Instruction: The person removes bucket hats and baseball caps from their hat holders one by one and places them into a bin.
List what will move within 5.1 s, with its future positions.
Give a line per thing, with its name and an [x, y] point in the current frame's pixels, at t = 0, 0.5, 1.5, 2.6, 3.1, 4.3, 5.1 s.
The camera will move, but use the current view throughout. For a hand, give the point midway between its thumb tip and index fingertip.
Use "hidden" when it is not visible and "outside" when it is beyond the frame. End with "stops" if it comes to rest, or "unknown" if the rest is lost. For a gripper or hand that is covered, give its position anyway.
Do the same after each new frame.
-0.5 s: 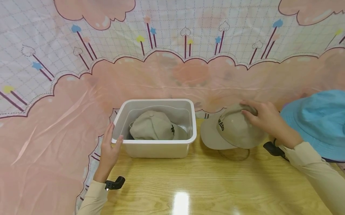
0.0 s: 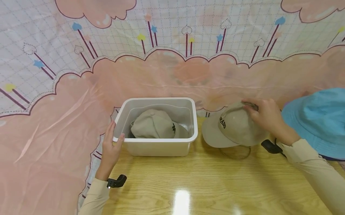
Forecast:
beige Colorado baseball cap: [236, 125] [237, 123] [238, 123] [237, 122] [239, 123] [234, 114] [225, 105]
right hand: [239, 103] [243, 99] [246, 100] [243, 98] [240, 100] [238, 87] [237, 72]

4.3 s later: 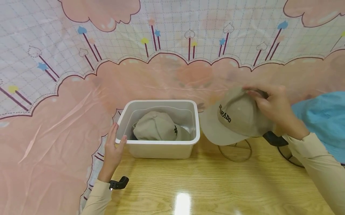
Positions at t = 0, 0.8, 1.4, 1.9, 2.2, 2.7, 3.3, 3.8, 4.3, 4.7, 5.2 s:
beige Colorado baseball cap: [237, 117] [229, 107] [212, 104] [198, 104] [188, 106] [176, 105] [161, 114] [155, 119] [155, 126] stops
right hand: [241, 90] [240, 75] [223, 73] [207, 73] [197, 74] [184, 76] [165, 84] [160, 94] [162, 115] [166, 120] [170, 123]

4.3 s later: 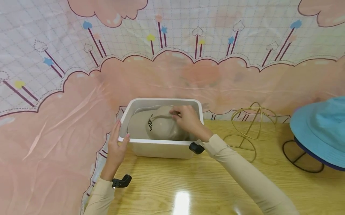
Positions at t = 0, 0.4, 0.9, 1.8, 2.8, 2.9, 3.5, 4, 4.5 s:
left hand: [121, 127] [121, 128] [121, 128] [121, 128] [121, 127] [121, 127] [120, 131] [120, 136] [120, 130]
right hand: [167, 114] [170, 118] [174, 122] [198, 119] [235, 117] [238, 117] [264, 116] [286, 113] [298, 105]

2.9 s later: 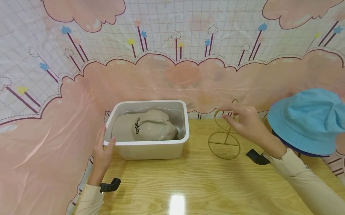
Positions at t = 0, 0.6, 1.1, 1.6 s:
left hand: [106, 131] [105, 135] [106, 139] [105, 133]
right hand: [218, 113] [239, 111] [258, 107] [270, 99]

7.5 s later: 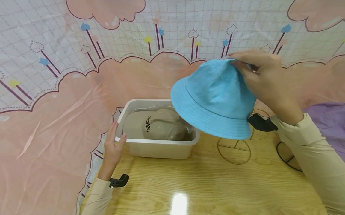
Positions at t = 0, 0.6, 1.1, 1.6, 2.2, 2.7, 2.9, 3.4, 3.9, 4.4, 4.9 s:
light blue bucket hat: [214, 99] [184, 102] [165, 109] [158, 115] [163, 119] [166, 120] [164, 122] [162, 124] [165, 121] stops
right hand: [227, 59] [190, 66] [166, 78] [155, 86] [163, 93] [164, 96] [160, 108] [159, 121] [171, 114] [195, 111] [217, 109]

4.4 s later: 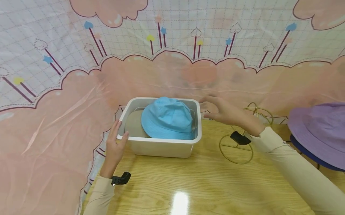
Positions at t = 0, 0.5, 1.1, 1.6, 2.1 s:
right hand: [197, 110] [218, 107] [236, 105] [249, 105] [270, 101]

